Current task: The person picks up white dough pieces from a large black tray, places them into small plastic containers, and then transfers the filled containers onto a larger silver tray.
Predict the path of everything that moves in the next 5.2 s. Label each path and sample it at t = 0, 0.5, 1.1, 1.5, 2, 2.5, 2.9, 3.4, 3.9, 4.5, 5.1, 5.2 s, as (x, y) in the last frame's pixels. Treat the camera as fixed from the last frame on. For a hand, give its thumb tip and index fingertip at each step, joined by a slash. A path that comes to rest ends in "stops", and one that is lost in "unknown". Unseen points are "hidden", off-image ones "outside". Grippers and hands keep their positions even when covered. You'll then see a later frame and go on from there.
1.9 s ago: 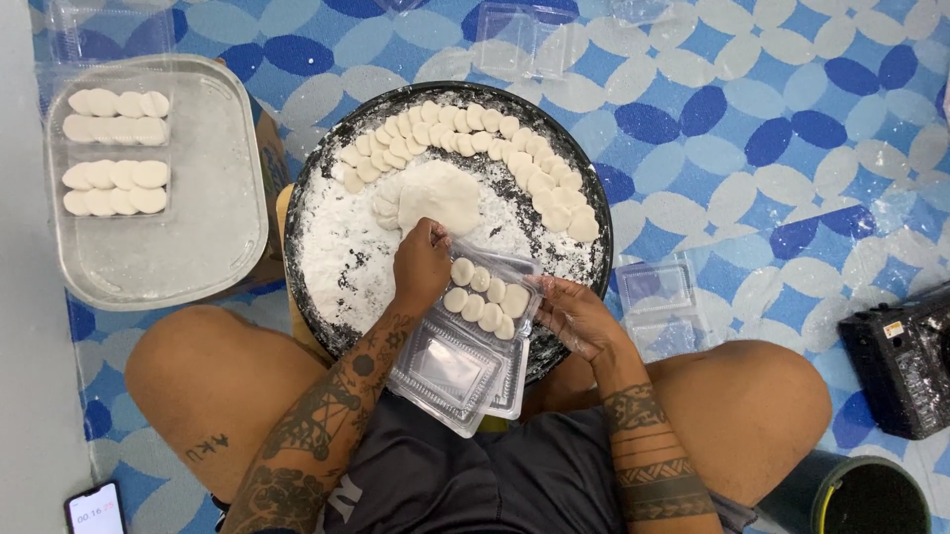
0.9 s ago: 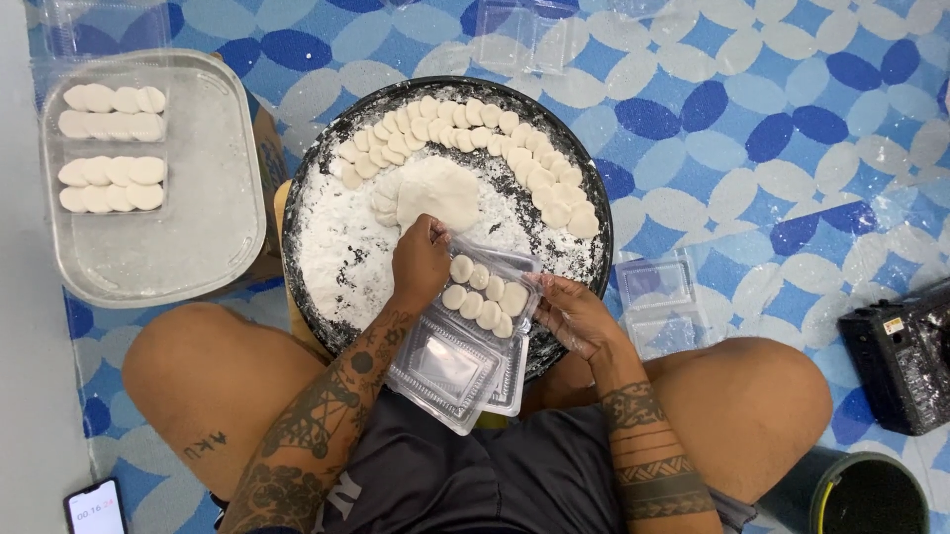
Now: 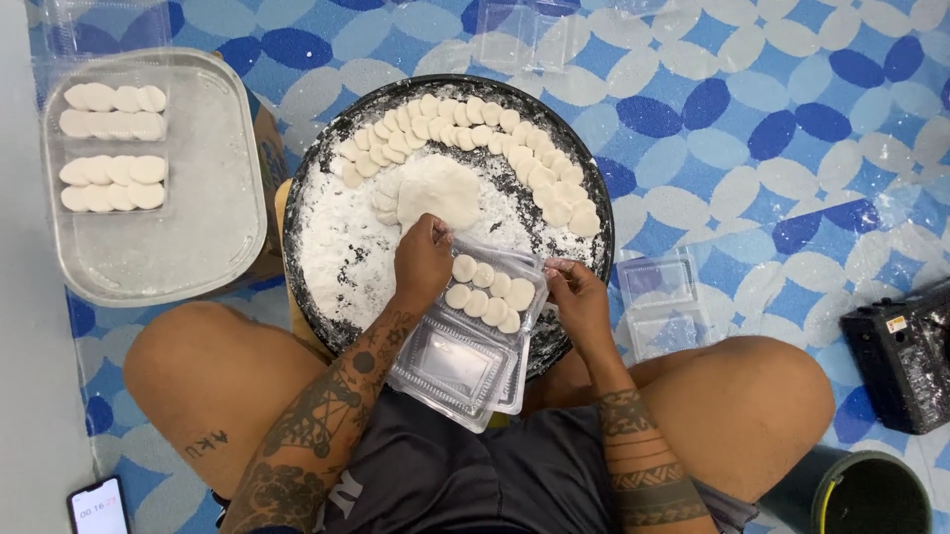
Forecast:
clear plastic container filled with dough pieces: (479, 313) (480, 312) (480, 312) (487, 309) (487, 307) (487, 309) (489, 309) (492, 314) (492, 314) (481, 306) (438, 301) (429, 293)
empty clear plastic clamshell container: (512, 386) (513, 390) (515, 389) hidden hidden hidden hidden hidden hidden hidden (411, 369) (411, 369)
left hand: (447, 239)/(444, 235) (445, 239)/(444, 236) (444, 241)/(444, 237) (460, 252)/(461, 224) (497, 277)/(502, 260) (482, 266)/(483, 262) (493, 271)/(493, 266) (504, 277)/(507, 269) (499, 281)/(501, 276) (485, 261)/(483, 246) (397, 267)/(395, 254) (380, 251)/(382, 239)
right hand: (551, 272)/(547, 262) (555, 290)/(553, 272) (544, 274)/(548, 279) (546, 272)/(555, 271) (522, 272)/(531, 275) (521, 273)/(528, 279) (520, 270)/(519, 270) (536, 305)/(518, 276) (536, 299)/(524, 274) (502, 283)/(490, 283) (487, 263)/(464, 276) (472, 252)/(449, 262)

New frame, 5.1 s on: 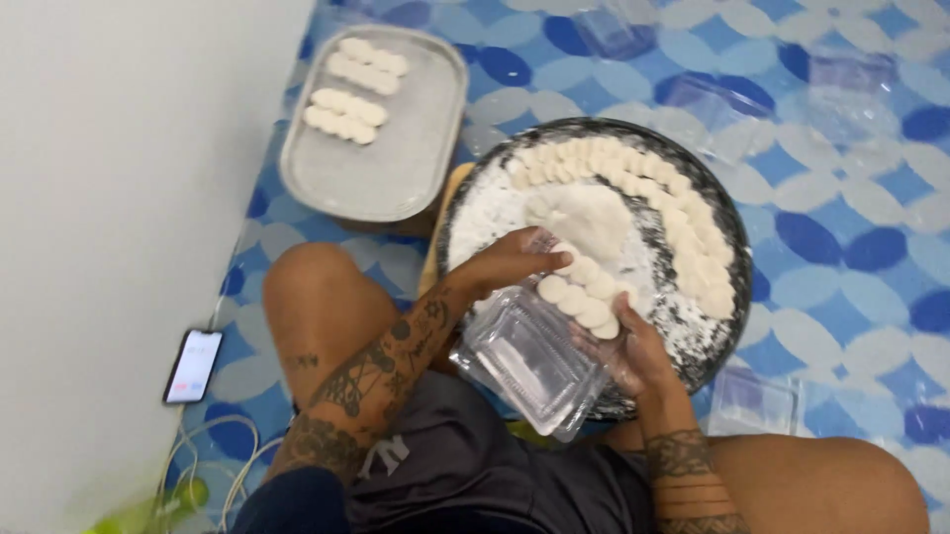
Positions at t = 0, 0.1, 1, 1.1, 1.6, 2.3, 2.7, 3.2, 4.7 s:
clear plastic container filled with dough pieces: (568, 304) (564, 293) (465, 182) (446, 198) (384, 198) (362, 172) (350, 170) (339, 166) (343, 157)
left hand: (560, 255)/(551, 246) (549, 236)/(543, 229) (410, 135)/(416, 129) (405, 160)/(403, 153) (341, 192)/(345, 182) (369, 209)/(367, 220) (351, 197)/(342, 197) (329, 186)/(314, 184) (567, 194)/(569, 184)
right hand: (629, 290)/(592, 295) (621, 274)/(589, 275) (498, 199)/(496, 176) (472, 204)/(483, 179) (435, 212)/(432, 183) (356, 117)/(358, 86) (389, 118)/(386, 102) (390, 143)/(395, 110) (681, 305)/(690, 295)

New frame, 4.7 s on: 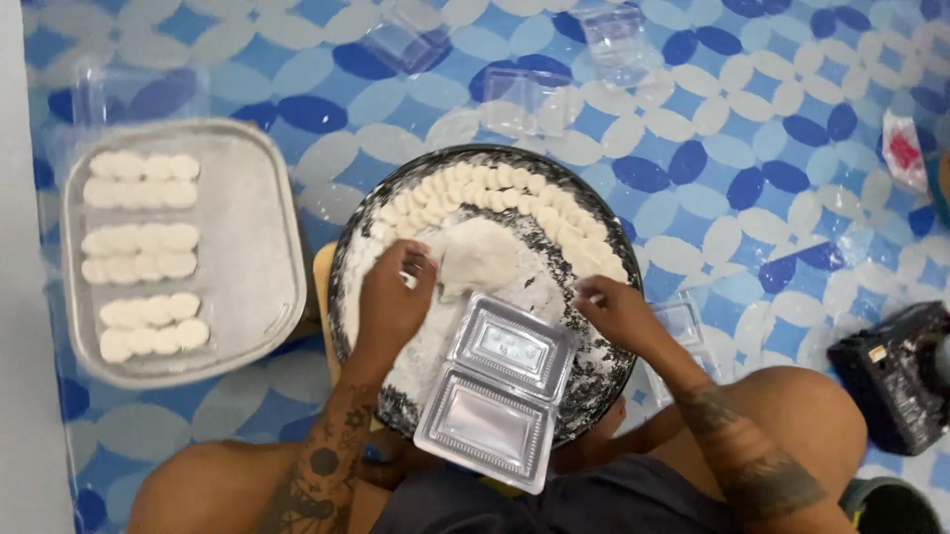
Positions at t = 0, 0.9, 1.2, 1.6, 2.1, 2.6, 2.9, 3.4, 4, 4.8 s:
small white dough piece: (598, 277) (598, 277) (598, 278) (613, 287) (573, 318) (583, 300) (604, 295) (579, 314) (559, 299) (569, 309)
left hand: (432, 268)/(428, 256) (560, 314)/(559, 293) (560, 312)/(559, 294) (595, 309)/(592, 276) (564, 329)/(555, 319) (572, 318)/(561, 299) (576, 312)/(581, 276) (566, 323)/(564, 308) (541, 306)/(532, 285) (555, 325)/(548, 295)
right hand: (574, 306)/(575, 290) (600, 286)/(599, 280) (598, 295)/(590, 283) (620, 290)/(604, 283) (567, 320)/(576, 300) (587, 313)/(576, 288) (594, 302)/(590, 285) (579, 314)/(569, 299) (556, 309)/(548, 294) (566, 305)/(557, 298)

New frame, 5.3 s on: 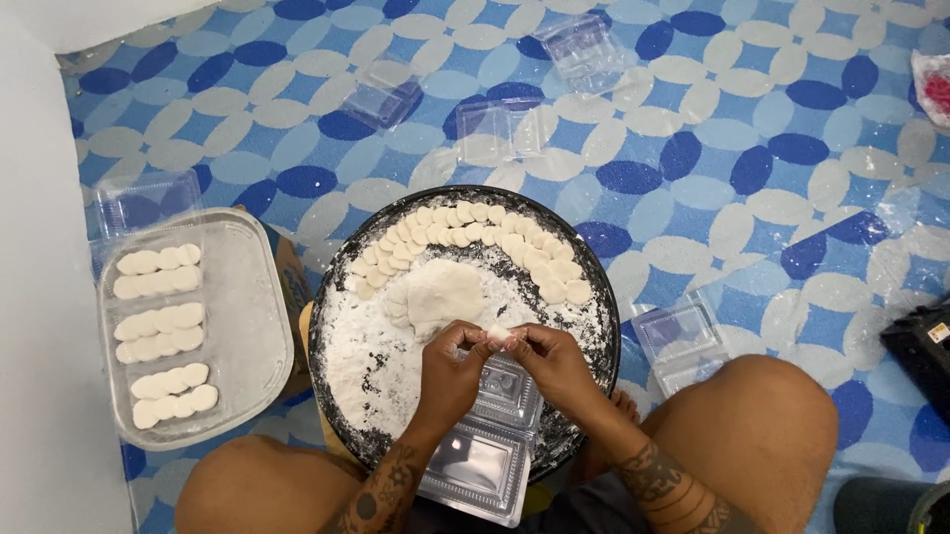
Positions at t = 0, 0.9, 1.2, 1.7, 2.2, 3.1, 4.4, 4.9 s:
right hand: (504, 340)/(494, 344) (493, 345)/(499, 321) (499, 341)/(498, 324) (513, 335)/(507, 324) (514, 339)/(518, 315) (510, 331)/(504, 328) (509, 345)/(506, 325) (506, 350)/(508, 336)

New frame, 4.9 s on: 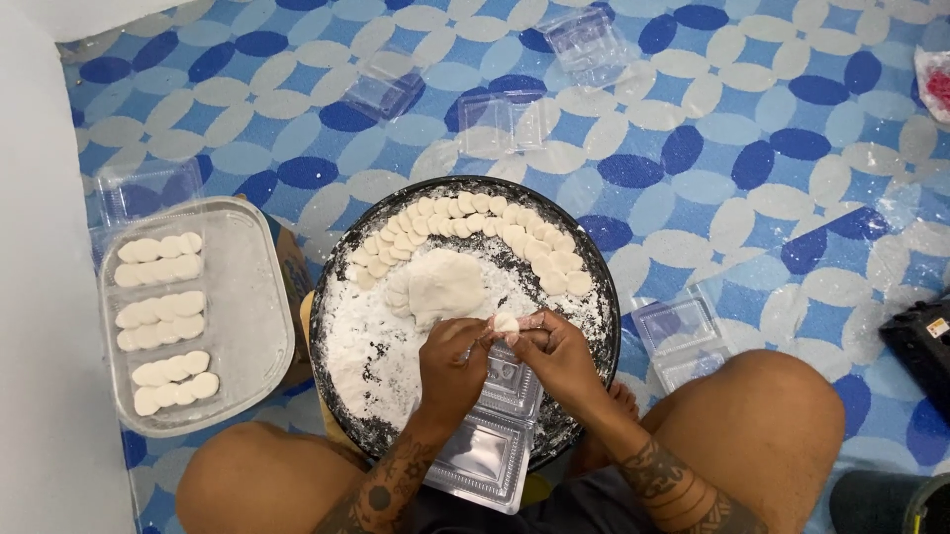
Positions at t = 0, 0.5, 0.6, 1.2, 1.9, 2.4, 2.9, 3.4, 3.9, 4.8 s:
left hand: (495, 333)/(496, 334) (494, 331)/(517, 332) (503, 333)/(513, 335) (506, 331)/(498, 338) (510, 347)/(498, 324) (496, 328)/(499, 324) (510, 352)/(502, 326) (501, 347)/(489, 340) (508, 347)/(505, 326) (500, 343)/(500, 341)
right hand: (507, 339)/(509, 325) (506, 335)/(522, 314) (509, 339)/(525, 317) (513, 332)/(509, 319) (514, 326)/(516, 327) (508, 342)/(514, 314) (510, 345)/(515, 302) (513, 331)/(502, 323) (511, 340)/(519, 332) (510, 340)/(510, 329)

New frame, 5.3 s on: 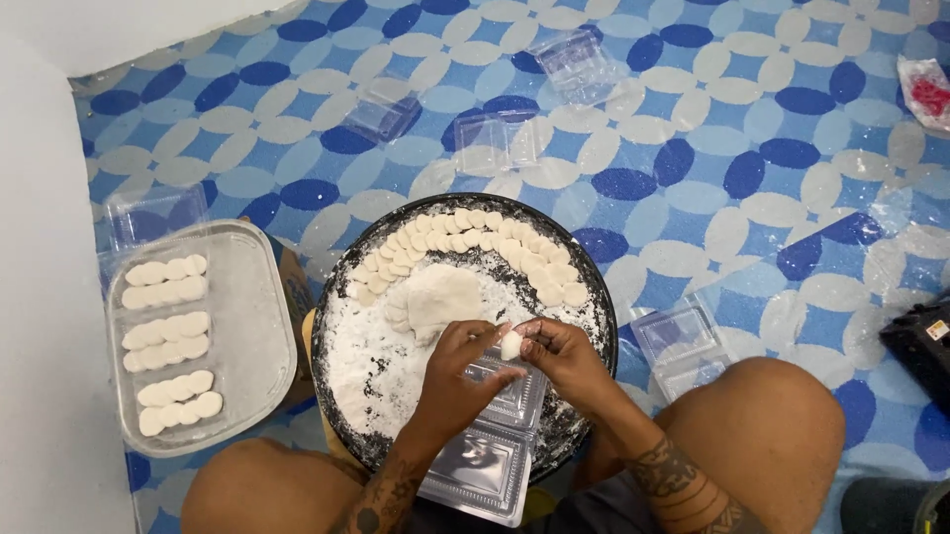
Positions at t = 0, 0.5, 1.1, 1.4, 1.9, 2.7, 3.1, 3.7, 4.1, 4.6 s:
left hand: (521, 372)/(505, 334) (506, 355)/(486, 349) (504, 345)/(496, 360) (503, 348)/(502, 346) (508, 351)/(507, 341) (509, 349)/(504, 356) (504, 343)/(503, 356) (502, 344)/(504, 353) (518, 371)/(503, 321) (519, 367)/(513, 343)
right hand: (519, 340)/(508, 333) (504, 354)/(510, 316) (506, 360)/(503, 321) (508, 368)/(506, 324) (510, 351)/(505, 331) (514, 347)/(495, 327) (512, 347)/(495, 320) (516, 352)/(507, 317) (522, 347)/(513, 313) (507, 364)/(510, 314)

